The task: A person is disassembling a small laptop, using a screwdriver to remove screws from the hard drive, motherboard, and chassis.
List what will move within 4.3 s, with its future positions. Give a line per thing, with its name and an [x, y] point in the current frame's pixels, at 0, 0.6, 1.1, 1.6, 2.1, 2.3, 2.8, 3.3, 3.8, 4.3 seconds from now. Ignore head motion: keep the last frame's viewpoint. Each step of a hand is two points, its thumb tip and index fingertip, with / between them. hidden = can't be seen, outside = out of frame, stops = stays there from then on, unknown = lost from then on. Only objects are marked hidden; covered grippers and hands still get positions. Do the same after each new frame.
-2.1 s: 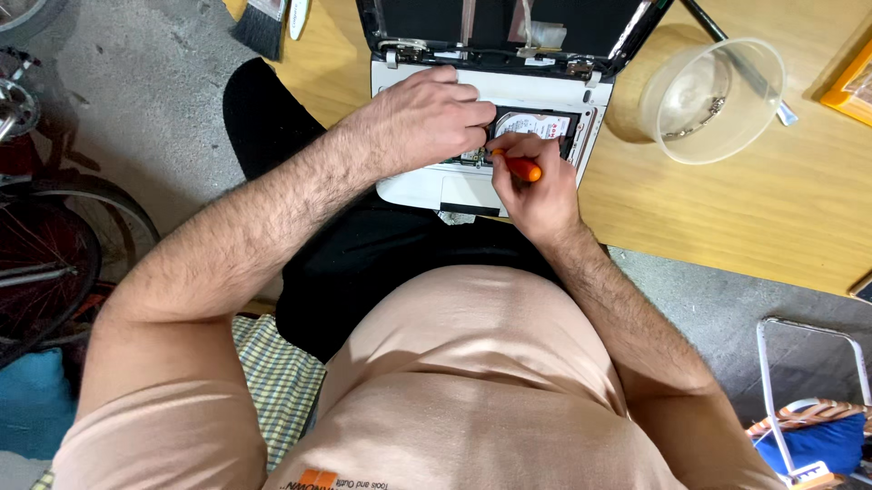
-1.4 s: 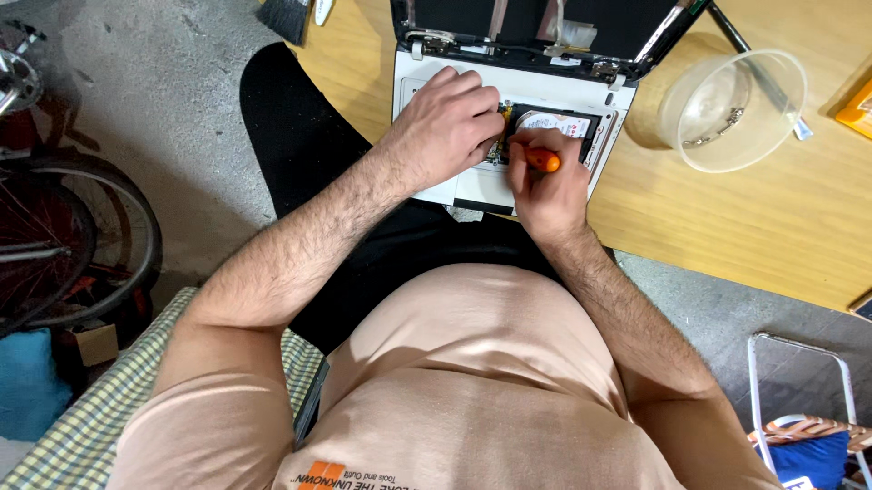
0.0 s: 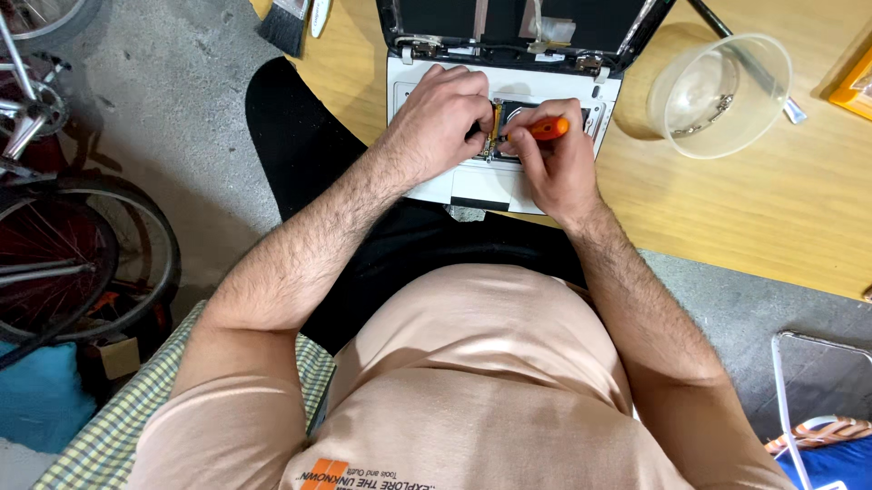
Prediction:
orange screwdriver: [541, 131] [540, 134] [539, 134] [537, 135] [540, 133] [541, 132] [543, 128] [541, 132] [519, 136] [528, 130]
left hand: [482, 135]/[482, 134] [480, 132]/[481, 132] [483, 132]/[479, 125] [479, 117]/[480, 129] [485, 126]/[475, 125] [486, 129]/[474, 126] [488, 133]/[486, 123] [487, 130]/[481, 124] stops
right hand: [518, 127]/[535, 122] [515, 130]/[531, 123] [510, 132]/[530, 124] [509, 135]/[527, 125] [517, 129]/[534, 124] [516, 129]/[535, 122] [520, 125]/[537, 119] [510, 129]/[533, 120] [498, 131]/[508, 123] [507, 128]/[518, 119]

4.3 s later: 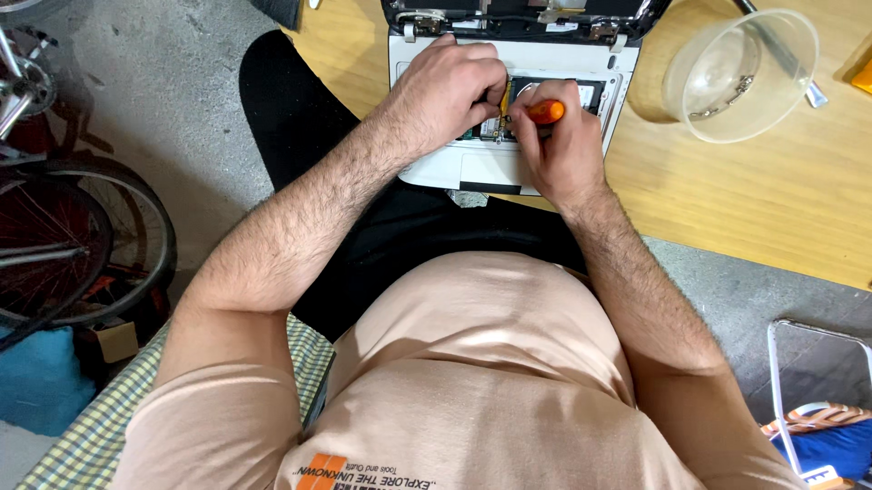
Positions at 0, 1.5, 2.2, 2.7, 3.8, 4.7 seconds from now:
orange screwdriver: [540, 113] [558, 114] [560, 120] [539, 126] stops
left hand: [492, 109]/[489, 101] [493, 109]/[504, 98] [502, 173]/[494, 119] [504, 190]/[497, 129] [500, 195]/[499, 129] [500, 197]/[494, 134]
right hand: [518, 110]/[530, 100] [536, 106]/[555, 103] [537, 110]/[553, 105] [510, 126]/[530, 114] [516, 121]/[531, 120] [519, 118]/[537, 116]

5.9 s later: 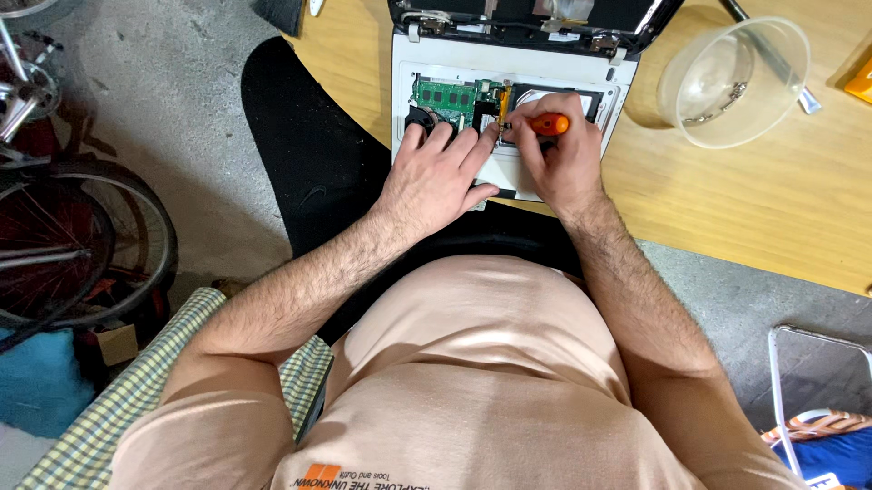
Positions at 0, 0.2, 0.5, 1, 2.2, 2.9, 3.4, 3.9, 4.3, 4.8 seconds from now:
orange screwdriver: [542, 124] [548, 126] [550, 122] [543, 125] [545, 126] [536, 133] [526, 172] [542, 171] [546, 191] [546, 193]
left hand: [493, 191]/[495, 131] [494, 188]/[493, 130] [494, 189]/[494, 127] [494, 189]/[494, 129] [490, 192]/[492, 131] [491, 188]/[490, 136] [502, 180]/[506, 156] [528, 196]/[532, 182] [531, 210]/[533, 196] [527, 211]/[531, 197]
right hand: [516, 118]/[534, 114] [520, 119]/[536, 116] [521, 117]/[536, 113] [518, 120]/[535, 115] [515, 118]/[535, 115] [509, 124]/[526, 120] [504, 175]/[519, 164] outside outside [704, 470]/[708, 453]

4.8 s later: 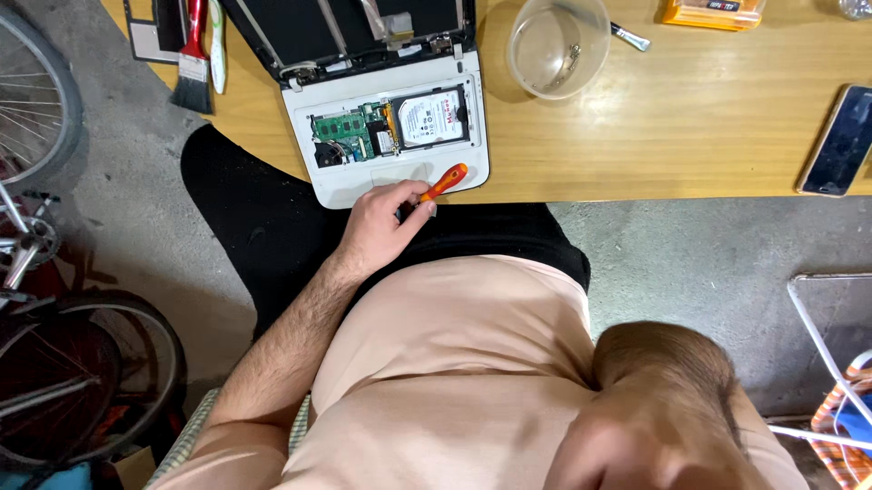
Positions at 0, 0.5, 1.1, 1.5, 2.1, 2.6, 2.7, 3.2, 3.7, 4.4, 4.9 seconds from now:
orange screwdriver: [440, 185] [447, 209] [510, 174] [538, 160] [635, 109] [606, 107] [581, 101] [605, 100] [551, 114] [579, 125] [440, 148]
clear plastic tub of screws: [559, 45] [559, 45] [559, 45] [559, 45] [553, 55] [534, 91] stops
left hand: [429, 204]/[429, 192] [434, 220]/[440, 208] [430, 204]/[429, 210] [460, 184]/[446, 193] [524, 104]/[537, 99] [506, 146]/[498, 137] [507, 137]/[483, 110] [538, 134]/[499, 54] [530, 138]/[499, 46] [484, 181]/[479, 174] [396, 193]/[386, 175]
right hand: [549, 342]/[567, 334] [461, 223]/[471, 185] [523, 160]/[509, 161] [534, 154]/[546, 150] [635, 100]/[642, 100] [593, 101]/[609, 100] [564, 99]/[581, 89] [595, 91]/[606, 93] [534, 113]/[543, 101] [564, 117]/[580, 119] [419, 153]/[439, 141]

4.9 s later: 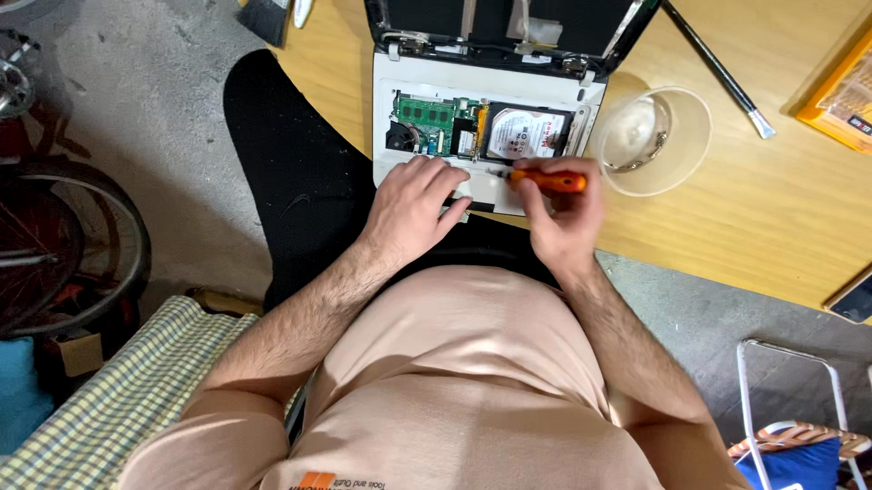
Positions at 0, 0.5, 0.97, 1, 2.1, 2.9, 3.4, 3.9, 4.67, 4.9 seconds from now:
orange screwdriver: [544, 180] [527, 155] [531, 151] [532, 151] [533, 148] [540, 145] [542, 146] [534, 146] [507, 168] [502, 166]
left hand: [466, 197]/[464, 178] [459, 189]/[460, 172] [462, 161]/[465, 148] [462, 160]/[467, 147] [466, 152]/[475, 146] [474, 157]/[477, 149] [473, 155]/[472, 142] [469, 156]/[470, 141] [473, 147]/[467, 140] [472, 148]/[469, 140]
right hand: [519, 177]/[544, 170] [505, 151]/[530, 145] [510, 147]/[533, 142] [510, 147]/[533, 142] [511, 142]/[537, 138] [520, 143]/[542, 136] [519, 144]/[541, 137] [515, 143]/[538, 137] [489, 163]/[497, 160] [494, 163]/[491, 156]

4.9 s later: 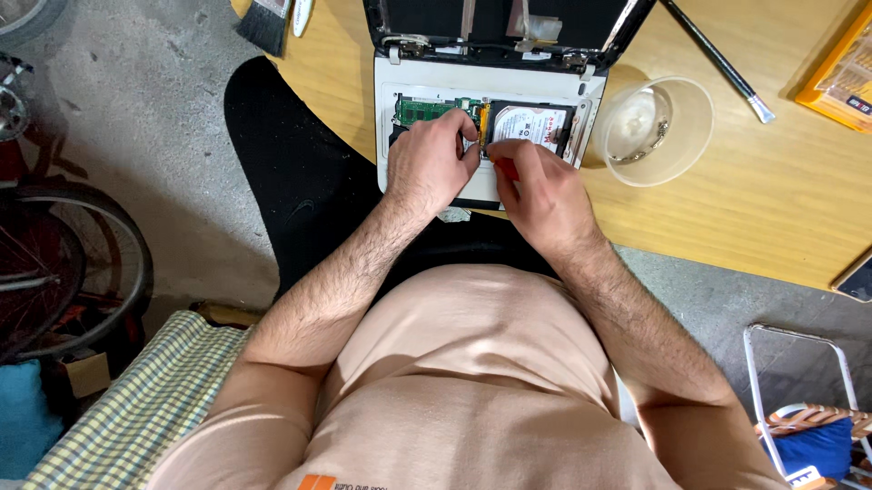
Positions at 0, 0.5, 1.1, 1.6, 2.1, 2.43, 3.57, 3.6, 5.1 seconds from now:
orange screwdriver: [505, 166] [502, 159] [496, 159] [494, 163] [496, 165] [492, 165] [491, 167] [489, 167] [487, 159]
right hand: [497, 164]/[495, 157] [500, 159]/[503, 151] [506, 152]/[524, 173] [501, 169]/[520, 172] [495, 181]/[514, 174] [497, 171]/[512, 170] [497, 174]/[512, 170] [496, 172]/[511, 170] [493, 163]/[505, 166]

